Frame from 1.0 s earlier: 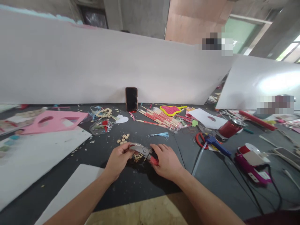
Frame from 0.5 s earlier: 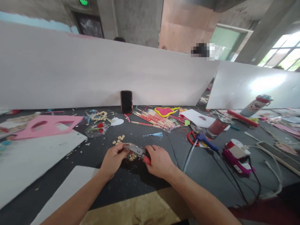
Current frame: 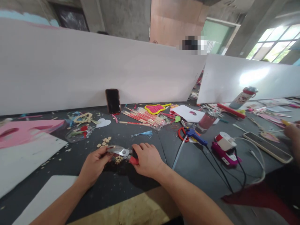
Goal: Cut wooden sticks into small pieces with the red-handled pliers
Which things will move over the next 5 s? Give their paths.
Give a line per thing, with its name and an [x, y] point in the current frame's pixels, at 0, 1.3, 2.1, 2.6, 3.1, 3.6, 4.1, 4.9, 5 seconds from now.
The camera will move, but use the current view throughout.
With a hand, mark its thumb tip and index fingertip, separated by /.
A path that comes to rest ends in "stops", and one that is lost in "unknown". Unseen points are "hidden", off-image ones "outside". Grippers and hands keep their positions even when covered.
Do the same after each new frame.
red-handled pliers: [126, 154] [128, 154] [128, 154] [129, 153] [128, 155] [128, 153] [151, 134] hidden hidden
left hand: [113, 152]/[116, 153] [112, 148]/[115, 154] [111, 149]/[114, 154] [112, 145]/[116, 150] [112, 151]/[115, 152] [111, 145]/[112, 152] [105, 141]/[109, 142] stops
right hand: [133, 162]/[133, 148] [133, 159]/[131, 151] [132, 158]/[129, 148] [133, 158]/[130, 148] [132, 159]/[128, 146] [133, 157]/[131, 148] [148, 138]/[154, 129] unknown

